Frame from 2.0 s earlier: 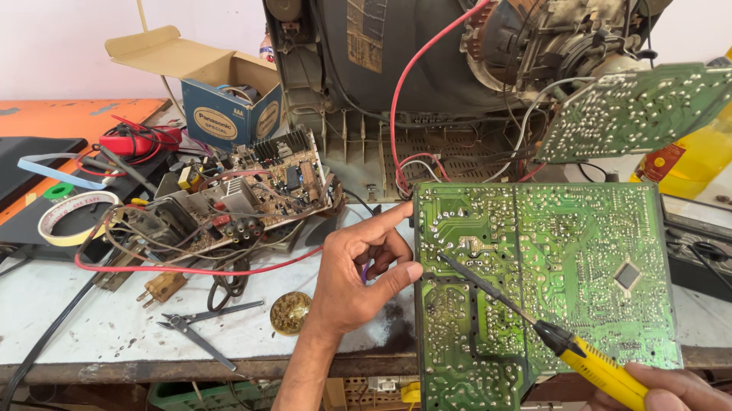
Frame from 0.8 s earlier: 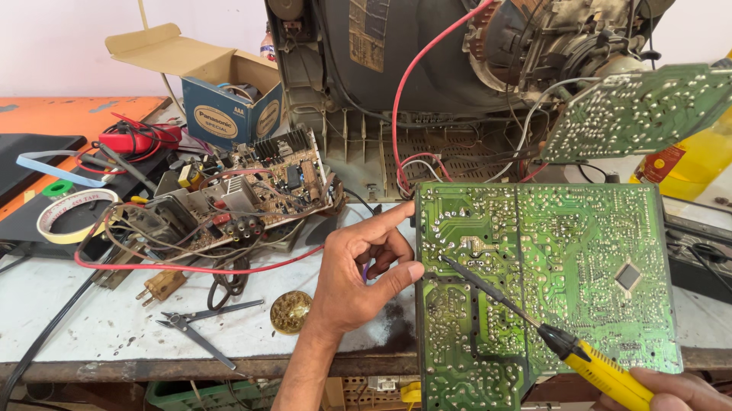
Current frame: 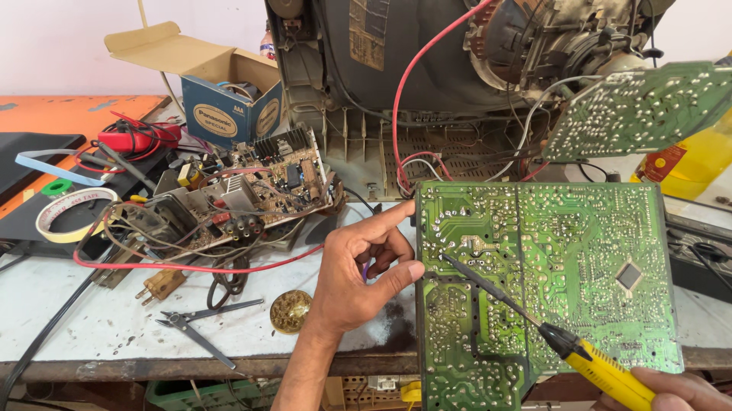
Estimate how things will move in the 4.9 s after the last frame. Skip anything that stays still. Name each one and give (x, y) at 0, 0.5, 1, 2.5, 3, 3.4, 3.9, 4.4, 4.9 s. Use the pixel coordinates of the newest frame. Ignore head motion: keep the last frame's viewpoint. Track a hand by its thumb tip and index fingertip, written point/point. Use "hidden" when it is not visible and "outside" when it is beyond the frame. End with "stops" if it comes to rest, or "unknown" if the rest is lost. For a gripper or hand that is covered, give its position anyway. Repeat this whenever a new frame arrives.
yellow soldering iron: (579, 355) (571, 349) (560, 338) outside outside outside (661, 402) (659, 394) (659, 385)
left hand: (419, 270)/(416, 199) (409, 263)/(406, 194) (388, 247)/(386, 183) (457, 300)/(450, 226) (459, 305)/(452, 229) (462, 303)/(456, 228) (465, 299)/(458, 224) (467, 292)/(460, 219) (468, 291)/(462, 217)
right hand: (657, 386)/(640, 366) (652, 380)/(637, 359) (613, 377)/(607, 368) outside outside outside outside outside outside

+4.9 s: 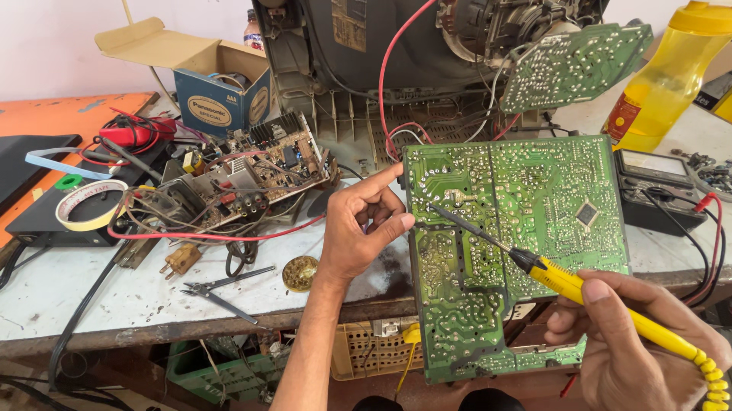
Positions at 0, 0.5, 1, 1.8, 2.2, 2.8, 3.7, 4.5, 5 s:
yellow soldering iron: (542, 269) (544, 276) (547, 276) (550, 278) stops
right hand: (602, 286)/(589, 279) (606, 290)/(594, 284) (610, 288)/(596, 283) (612, 289)/(597, 284) (617, 290)/(601, 287) stops

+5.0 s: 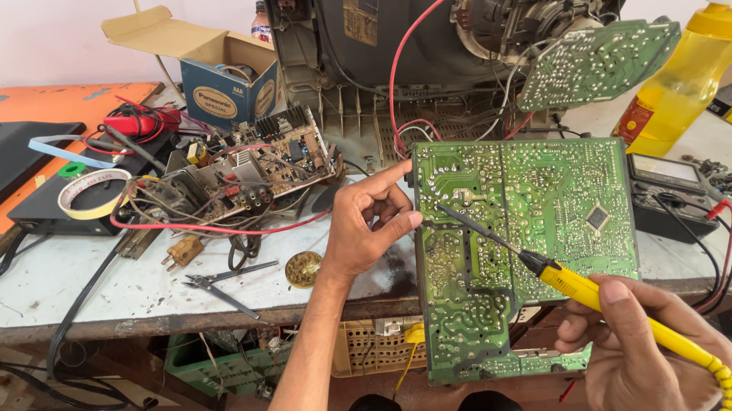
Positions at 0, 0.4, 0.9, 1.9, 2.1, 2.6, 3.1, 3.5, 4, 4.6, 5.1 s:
yellow soldering iron: (551, 273) (554, 272) (557, 274) (558, 263) (558, 263) (558, 262) (557, 261) (560, 262) (575, 264) (557, 269) (554, 265)
right hand: (617, 283)/(603, 284) (622, 283)/(606, 282) (623, 284)/(609, 285) (624, 271)/(597, 270) (625, 268)/(598, 268) (626, 269)/(595, 268) (624, 268)/(595, 267) (627, 269)/(599, 270) (647, 274)/(618, 271) (620, 274)/(603, 274) (620, 272)/(597, 270)

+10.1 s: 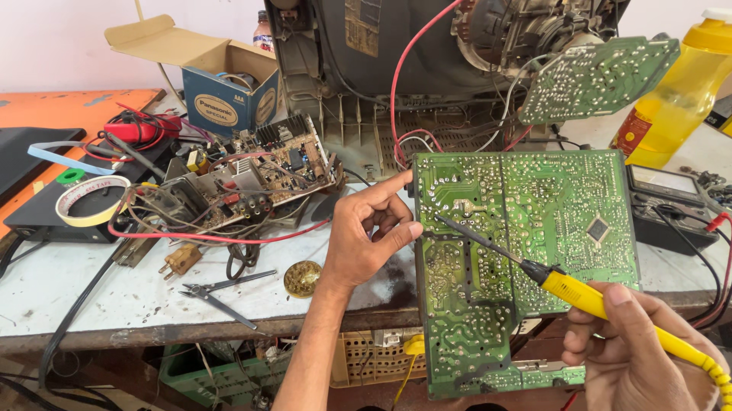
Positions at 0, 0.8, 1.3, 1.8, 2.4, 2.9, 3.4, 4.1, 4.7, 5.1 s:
yellow soldering iron: (555, 283) (556, 289) (554, 288) (555, 288) (553, 285) (553, 284) (552, 292) (545, 295) stops
right hand: (620, 289)/(601, 288) (622, 299)/(604, 295) (621, 297)/(603, 293) (622, 298)/(604, 294) (620, 295)/(602, 291) (621, 295)/(603, 291) (617, 306)/(603, 302) (599, 315)/(597, 308) (604, 315)/(600, 310) (605, 312)/(601, 307)

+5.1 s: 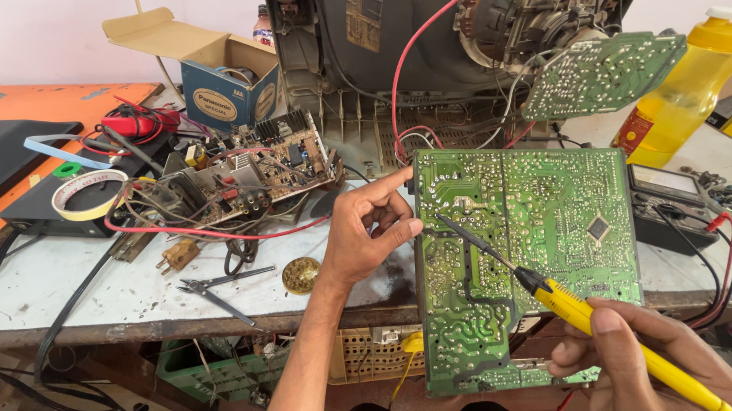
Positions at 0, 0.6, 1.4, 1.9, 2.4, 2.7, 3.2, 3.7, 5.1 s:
right hand: (606, 309)/(601, 304) (606, 308)/(604, 307) (613, 305)/(606, 304) (618, 304)/(603, 302) stops

